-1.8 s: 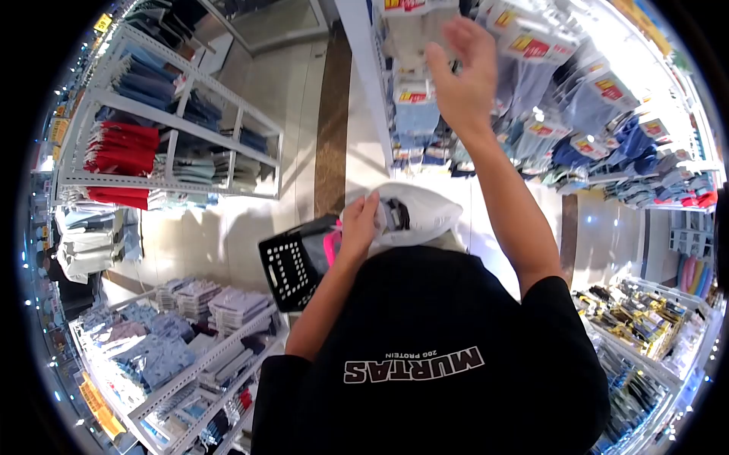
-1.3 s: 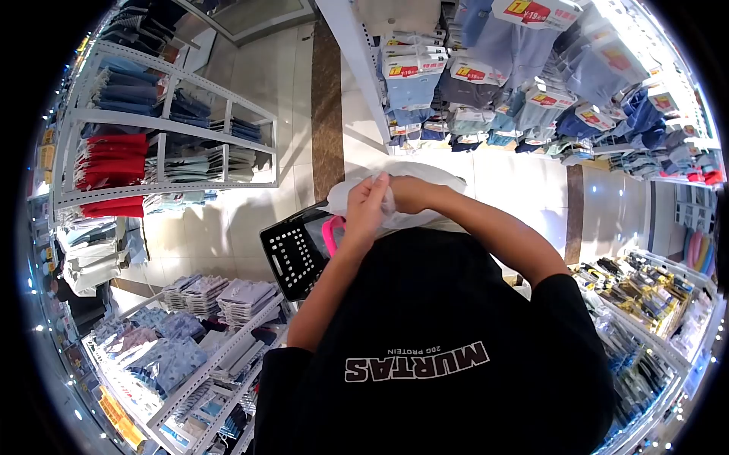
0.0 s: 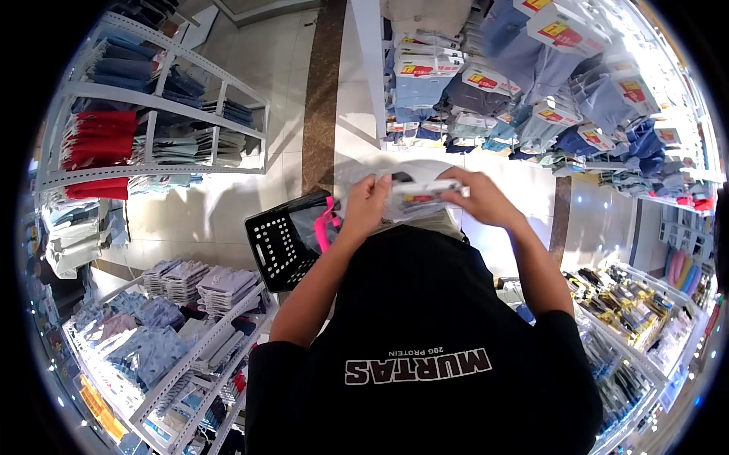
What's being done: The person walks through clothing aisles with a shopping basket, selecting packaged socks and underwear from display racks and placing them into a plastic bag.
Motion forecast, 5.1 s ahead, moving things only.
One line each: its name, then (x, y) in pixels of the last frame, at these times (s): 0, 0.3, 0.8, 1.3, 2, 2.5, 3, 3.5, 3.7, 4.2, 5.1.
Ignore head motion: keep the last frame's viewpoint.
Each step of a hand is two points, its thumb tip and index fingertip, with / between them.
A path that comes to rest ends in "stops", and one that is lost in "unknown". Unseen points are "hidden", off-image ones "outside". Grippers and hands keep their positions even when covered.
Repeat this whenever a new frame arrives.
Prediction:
translucent white plastic bag: (399, 188) (380, 173) (400, 197) (393, 190) (402, 202) (408, 205) (381, 184) (238, 191) (216, 240) (281, 271) hidden
black shopping basket with pink handle: (290, 240) (290, 240) (290, 240) (290, 240) (290, 240) (290, 240) (290, 240) (290, 240) (290, 240) (290, 240) (328, 230)
light gray-blue underwear pack: (424, 198) (475, 131) outside outside outside outside outside hidden hidden hidden hidden
dark gray underwear pack: hidden hidden hidden hidden hidden hidden (462, 136) (430, 7) (427, 6) (433, 9) (433, 9)
left hand: (387, 177)/(381, 199) (352, 172)/(359, 187) (365, 186)/(366, 208) (365, 181)/(367, 200) (451, 211)/(438, 225) (446, 207)/(434, 220) (341, 165)/(349, 178) (187, 243)/(195, 231) (208, 287)/(221, 289) (290, 269)/(294, 274) (350, 223)/(343, 210)
right hand: (446, 196)/(446, 182) (508, 117)/(499, 107) outside (462, 76)/(473, 48) (399, 215)/(398, 206) (416, 211)/(416, 205) (504, 123)/(492, 113) outside outside (421, 132)/(438, 102) (473, 247)/(473, 248)

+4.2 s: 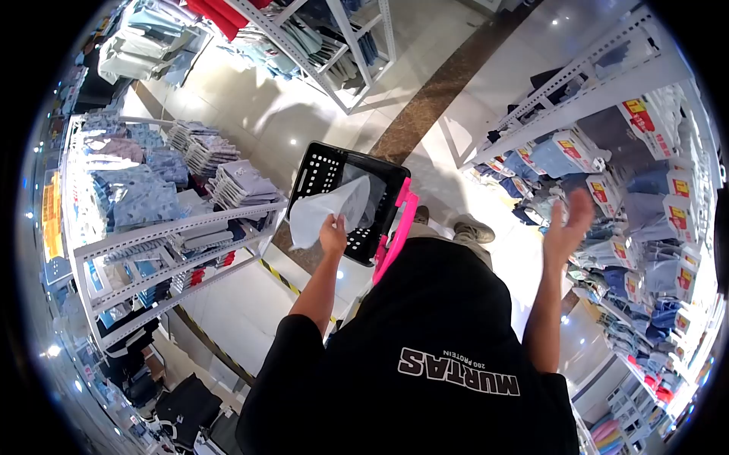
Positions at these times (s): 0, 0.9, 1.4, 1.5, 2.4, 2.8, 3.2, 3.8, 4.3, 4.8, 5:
black shopping basket with pink handle: (350, 205) (423, 215) (458, 247) (468, 256) (511, 271) (528, 278) (545, 284) (569, 320) (583, 343) (599, 342) (602, 344)
left hand: (340, 215)/(337, 221) (440, 219)/(437, 204) (463, 243)/(462, 228) (470, 253)/(472, 237) (512, 259)/(512, 252) (535, 270)/(533, 261) (547, 291)/(545, 284) (572, 327)/(572, 321) (578, 346)/(578, 339) (592, 349)/(591, 343) (594, 352)/(594, 346)
right hand: (558, 202)/(581, 192) (493, 303)/(491, 303) (490, 328)/(489, 326) (493, 329)/(491, 327) (494, 350)/(490, 350) (519, 363)/(517, 362) (553, 366)/(552, 364) (564, 380)/(562, 379) (561, 395)/(560, 393) (577, 405)/(576, 404) (592, 400)/(591, 399)

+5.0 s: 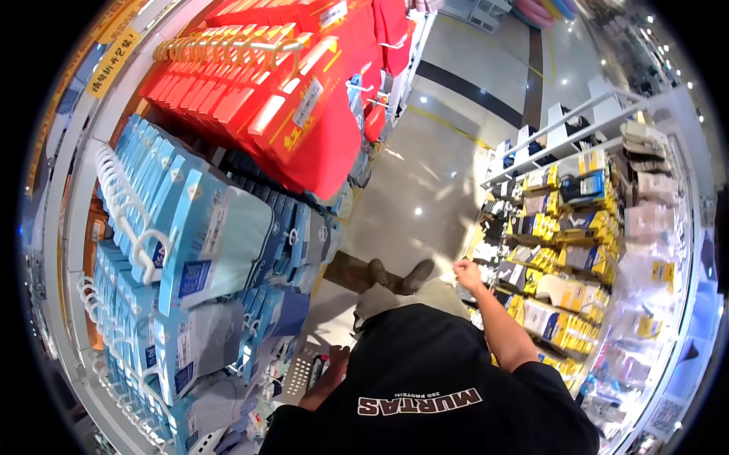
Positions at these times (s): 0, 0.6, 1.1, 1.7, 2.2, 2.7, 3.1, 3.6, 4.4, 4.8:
translucent white plastic bag: hidden hidden hidden (408, 233) (408, 233) (408, 233) (408, 233) (408, 233) (396, 239) (418, 246)
black shopping basket with pink handle: (319, 373) (344, 343) (374, 319) (405, 231) (427, 208) (451, 178) (468, 184) (465, 235) (418, 270) (434, 264)
left hand: (346, 346)/(339, 344) (371, 306)/(362, 308) (408, 258)/(401, 264) (422, 164)/(424, 167) (455, 154)/(439, 167) (504, 162)/(503, 176) (518, 171)/(517, 187) (516, 198)/(518, 204) (511, 230)/(512, 226) (505, 225)/(507, 224)
right hand: (455, 269)/(454, 267) (458, 211)/(459, 211) (490, 186)/(490, 187) (485, 119)/(484, 120) (452, 91)/(450, 92) (452, 100)/(450, 99) (444, 105)/(445, 106) (436, 197)/(433, 199) (429, 221)/(426, 222) (406, 251)/(401, 248)

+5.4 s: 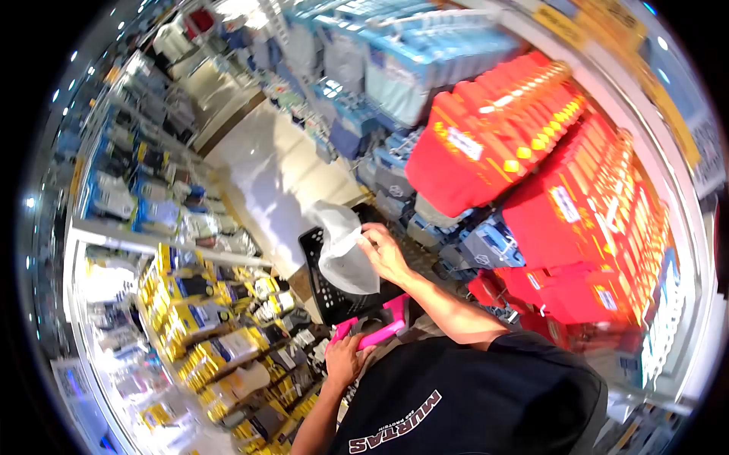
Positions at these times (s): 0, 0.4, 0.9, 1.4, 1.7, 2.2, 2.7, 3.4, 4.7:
translucent white plastic bag: (343, 249) (400, 264) (416, 326) (383, 345) (371, 309) (383, 326) (365, 311) (355, 298) (341, 303)
black shopping basket with pink handle: (351, 273) (325, 265) (296, 254) (285, 252) stops
bunch of red underwear packs: (547, 222) (547, 222) (547, 222) (547, 222) (547, 222) (547, 222) (556, 216) (482, 325) (362, 297)
left hand: (374, 348)/(362, 338) (363, 308)/(354, 309) (326, 288)/(318, 283) (377, 316)/(377, 309) (346, 287)/(358, 286) (358, 311)/(362, 312) (339, 296)/(345, 301) (343, 286)/(340, 288) (378, 344)/(377, 346)
right hand: (361, 241)/(363, 239) (443, 251)/(441, 246) (462, 320)/(470, 305) (383, 314)/(391, 304) (415, 330)/(423, 321) (561, 250)/(618, 263) (575, 217)/(610, 223) (489, 360)/(538, 327) (362, 327)/(366, 318)

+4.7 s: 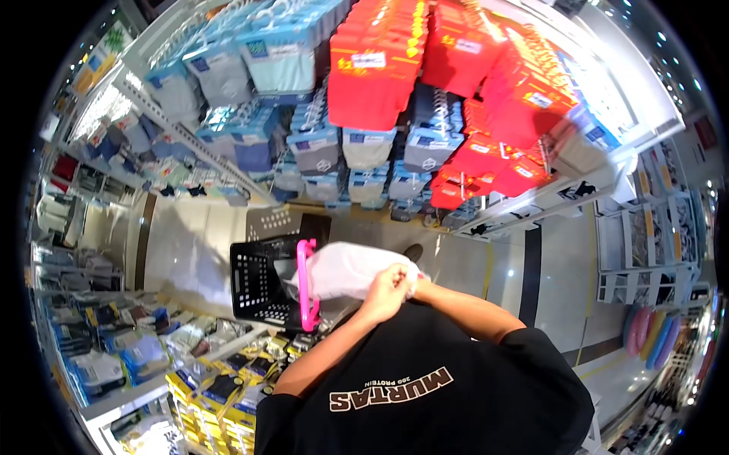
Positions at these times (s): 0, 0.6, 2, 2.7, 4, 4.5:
translucent white plastic bag: (355, 271) (394, 279) (378, 286) (386, 283) (375, 257) (382, 271)
bunch of red underwear packs: (362, 271) (377, 278) (366, 286) (372, 283) hidden hidden
bunch of red underwear packs: (461, 55) (461, 55) (460, 57) (484, 105) (385, 256) (381, 267)
left hand: (412, 276)/(413, 279) (358, 264)/(363, 270) (346, 275)/(350, 281) (351, 269)/(355, 275) (354, 240)/(361, 242) (363, 262)/(364, 264)
right hand: (384, 290)/(381, 280) (395, 272)/(389, 265) (459, 44)/(485, 42) (500, 99)/(509, 77) (389, 269)/(388, 246) (387, 278)/(382, 257)

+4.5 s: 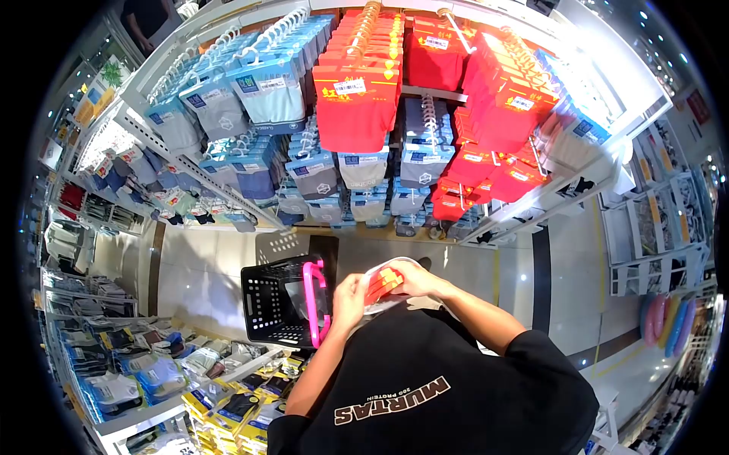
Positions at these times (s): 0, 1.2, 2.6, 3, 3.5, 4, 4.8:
translucent white plastic bag: (385, 287) (376, 293) (383, 293) (388, 275) (391, 278) (377, 271) (386, 273)
bunch of red underwear packs: (436, 57) (436, 57) (457, 109) (463, 109) (475, 116) (434, 227) (407, 220)
left hand: (365, 279)/(367, 281) (360, 277)/(365, 277) (358, 279)/(363, 282) (361, 258)/(365, 259) (359, 261)/(364, 262) (358, 250)/(364, 251) (365, 256)/(370, 254)
right hand: (391, 293)/(385, 273) (434, 79)/(469, 69) (465, 100)/(485, 77) (483, 102)/(490, 83) (506, 111)/(504, 97) (455, 207)/(444, 191) (432, 220)/(417, 203)

